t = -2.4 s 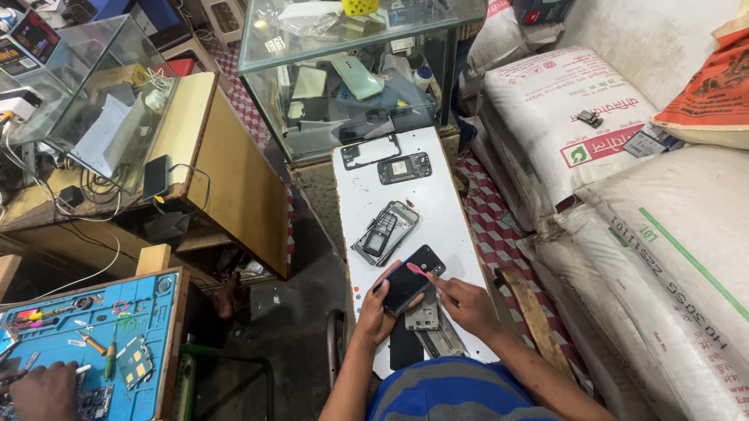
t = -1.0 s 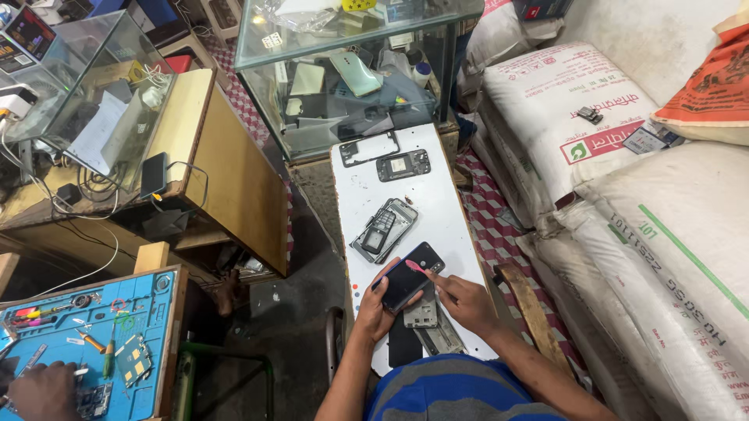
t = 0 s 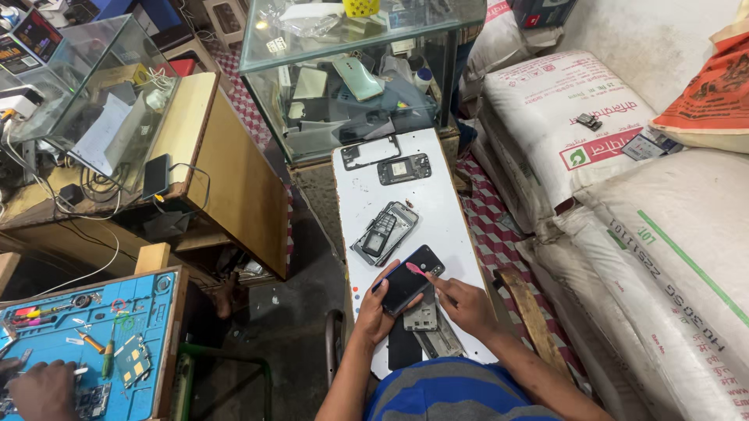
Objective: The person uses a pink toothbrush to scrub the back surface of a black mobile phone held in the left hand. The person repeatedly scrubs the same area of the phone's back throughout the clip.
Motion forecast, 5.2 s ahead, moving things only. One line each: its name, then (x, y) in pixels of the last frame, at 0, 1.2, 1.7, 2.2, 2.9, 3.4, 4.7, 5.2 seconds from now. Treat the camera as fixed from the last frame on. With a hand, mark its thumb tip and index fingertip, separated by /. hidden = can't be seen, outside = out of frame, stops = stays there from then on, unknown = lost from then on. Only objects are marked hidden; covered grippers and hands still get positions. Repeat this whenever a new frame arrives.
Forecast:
pink toothbrush: (427, 276) (427, 274) (429, 281) (431, 277) (486, 263) (424, 285) (426, 287) (432, 280)
left hand: (385, 278)/(398, 262) (385, 278)/(399, 260) (387, 282)/(399, 265) (385, 279)/(400, 262) (358, 278)/(380, 263) (369, 281)/(391, 264) (379, 282)/(400, 267) (384, 282)/(406, 268)
right hand: (438, 293)/(427, 271) (438, 291)/(428, 269) (440, 296)/(430, 276) (441, 291)/(432, 271) (495, 265)/(486, 246) (439, 301)/(426, 281) (438, 304)/(426, 282) (440, 293)/(437, 272)

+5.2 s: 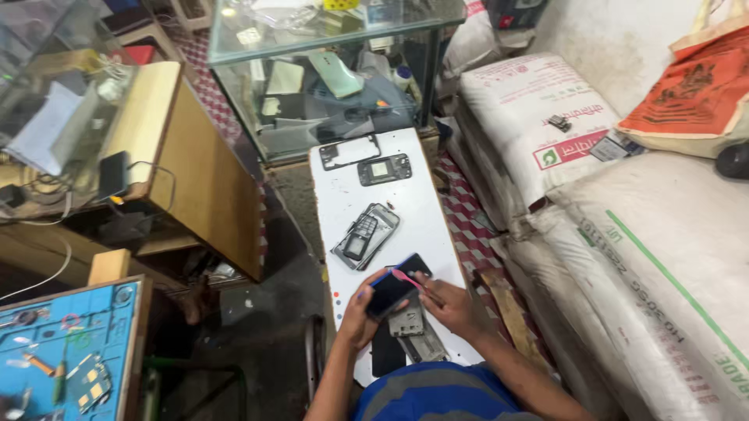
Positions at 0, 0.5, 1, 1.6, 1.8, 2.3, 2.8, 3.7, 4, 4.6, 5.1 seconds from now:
black mobile phone: (398, 285) (398, 289) (404, 291) (402, 288) (404, 286) (409, 289) (400, 286) (398, 295) (395, 297) (397, 294) (416, 285)
pink toothbrush: (414, 284) (408, 292) (422, 288) (418, 286) (425, 284) (429, 287) (422, 282) (407, 294) (402, 300) (407, 295) (427, 280)
left hand: (365, 288)/(387, 271) (364, 292)/(390, 276) (359, 295)/(390, 278) (364, 292)/(383, 274) (351, 293)/(365, 279) (327, 389)/(286, 308) (365, 328)/(328, 273) (378, 303)/(376, 286) (375, 297)/(378, 288) (376, 299)/(368, 279) outside
right hand: (422, 297)/(419, 276) (419, 305)/(411, 284) (428, 304)/(425, 286) (428, 302)/(425, 282) (431, 301)/(426, 283) (436, 302)/(432, 290) (429, 298)/(423, 283) (418, 310)/(413, 290) (417, 313)/(409, 297) (420, 308)/(418, 291) (436, 300)/(432, 283)

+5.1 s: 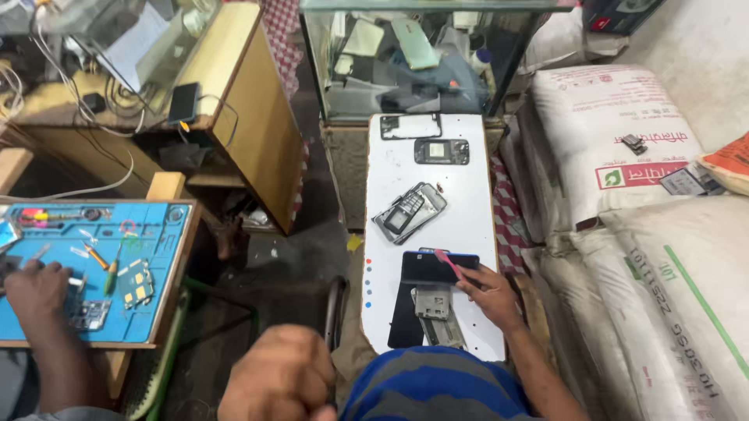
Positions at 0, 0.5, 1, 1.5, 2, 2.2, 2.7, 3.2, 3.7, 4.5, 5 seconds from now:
pink toothbrush: (452, 265) (446, 264) (455, 266) (447, 268) (440, 266) (440, 265) (437, 268) (431, 273) stops
left hand: (326, 410)/(294, 400) outside/(213, 394) outside (401, 269)/(400, 245) (398, 261)/(411, 258) (399, 261)/(411, 260) (402, 265)/(413, 263) (401, 262)/(412, 261) (412, 271)/(410, 262) (408, 266)/(410, 260) (402, 262)/(408, 261)
right hand: (456, 286)/(455, 270) (453, 284)/(453, 267) (457, 286)/(456, 269) (451, 287)/(451, 268) (444, 285)/(446, 263) (444, 284)/(446, 264) (443, 284)/(442, 265) (440, 289)/(436, 272) stops

